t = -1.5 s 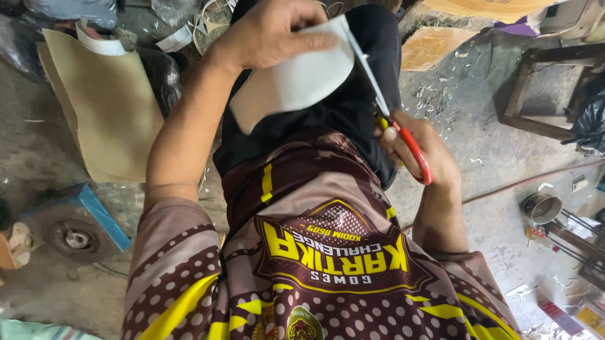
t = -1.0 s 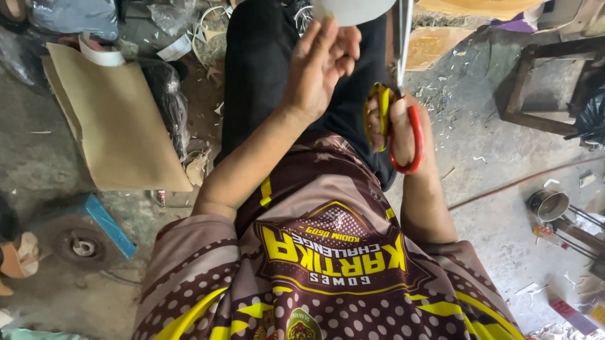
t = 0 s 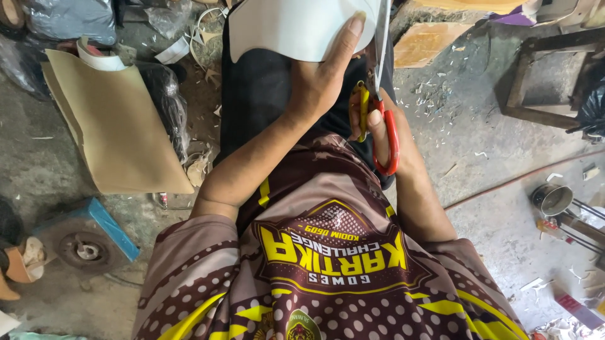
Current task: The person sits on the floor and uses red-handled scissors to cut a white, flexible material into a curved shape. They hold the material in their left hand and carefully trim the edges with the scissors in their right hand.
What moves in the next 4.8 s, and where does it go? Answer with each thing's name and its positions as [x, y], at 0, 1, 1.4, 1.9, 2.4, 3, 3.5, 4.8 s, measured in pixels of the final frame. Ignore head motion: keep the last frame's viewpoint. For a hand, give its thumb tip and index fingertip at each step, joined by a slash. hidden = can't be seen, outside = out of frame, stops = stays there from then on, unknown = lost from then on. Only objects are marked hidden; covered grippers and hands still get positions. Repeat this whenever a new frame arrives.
red and yellow handled scissors: [376, 94] [381, 104] [381, 106] [381, 107] [378, 108] stops
white insole-shaped sheet: [302, 26] [314, 26] [313, 30] [322, 32] [318, 33] [321, 41] [325, 51] [322, 56]
left hand: [362, 33]/[357, 17] [357, 50]/[358, 50] [355, 59]/[357, 55] [313, 20]/outside [305, 8]/outside [313, 21]/[319, 12] [326, 36]/[330, 34] [329, 42]/[330, 48]
right hand: [371, 113]/[351, 107] [383, 123]/[358, 121] [382, 122]/[363, 128] [378, 127]/[366, 133] [374, 128]/[366, 136] [376, 129]/[362, 133] [377, 130]/[359, 130] [372, 131]/[362, 137]

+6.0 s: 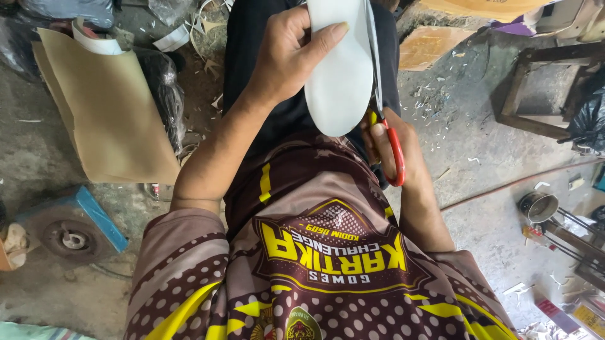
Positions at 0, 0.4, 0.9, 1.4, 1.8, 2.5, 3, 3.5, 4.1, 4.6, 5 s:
red and yellow handled scissors: [378, 109] [378, 109] [378, 110] [376, 111] [383, 107] [378, 114] [380, 121] [381, 112] [378, 111] [379, 114] [381, 107]
white insole-shaped sheet: [340, 61] [336, 54] [342, 62] [344, 63] [355, 67] [345, 63] [348, 64] [348, 69] [353, 66] [356, 72] [358, 72]
left hand: [343, 29]/[319, 49] [330, 3]/[312, 21] [345, 6]/[306, 38] [348, 22]/[324, 46] [358, 36]/[337, 60] [340, 13]/[340, 23] [343, 21]/[338, 35] [346, 32]/[330, 56] [352, 20]/[353, 2] [353, 23]/[354, 9] [362, 37]/[352, 50]
right hand: [374, 126]/[363, 131] [374, 127]/[363, 134] [377, 127]/[364, 134] [373, 125]/[366, 140] [378, 121]/[365, 134] [375, 129]/[371, 147] [370, 126]/[371, 145] [370, 121]/[376, 141] [371, 123]/[365, 134] stops

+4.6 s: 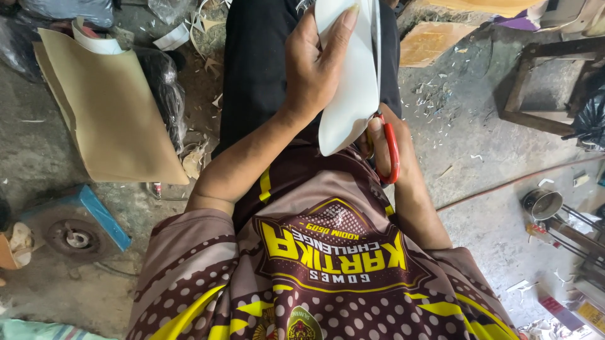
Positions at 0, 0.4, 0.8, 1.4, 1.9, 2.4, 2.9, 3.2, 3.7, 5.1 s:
red and yellow handled scissors: [378, 111] [380, 105] [381, 104] [382, 100] [385, 103] [386, 103] [385, 103] [384, 103] [383, 103] [398, 60]
white insole-shaped sheet: [354, 70] [356, 70] [355, 71] [349, 85] [344, 82] [336, 82] [322, 83] [314, 84] [301, 86] [360, 24]
left hand: [351, 20]/[351, 6] [359, 34]/[350, 47] [359, 32]/[359, 32] [368, 42]/[371, 45] [367, 36]/[373, 25] [365, 47]/[348, 58] [357, 48]/[335, 56] [352, 47]/[342, 53] [346, 50]/[319, 60] [332, 30]/[338, 21]
right hand: [370, 120]/[366, 137] [373, 120]/[364, 132] [374, 114]/[369, 132] [382, 113]/[364, 119] [383, 115]/[364, 126] [386, 119]/[362, 119] [386, 120]/[367, 121] [384, 121]/[370, 125] [381, 120]/[375, 128] [365, 69]/[381, 63]

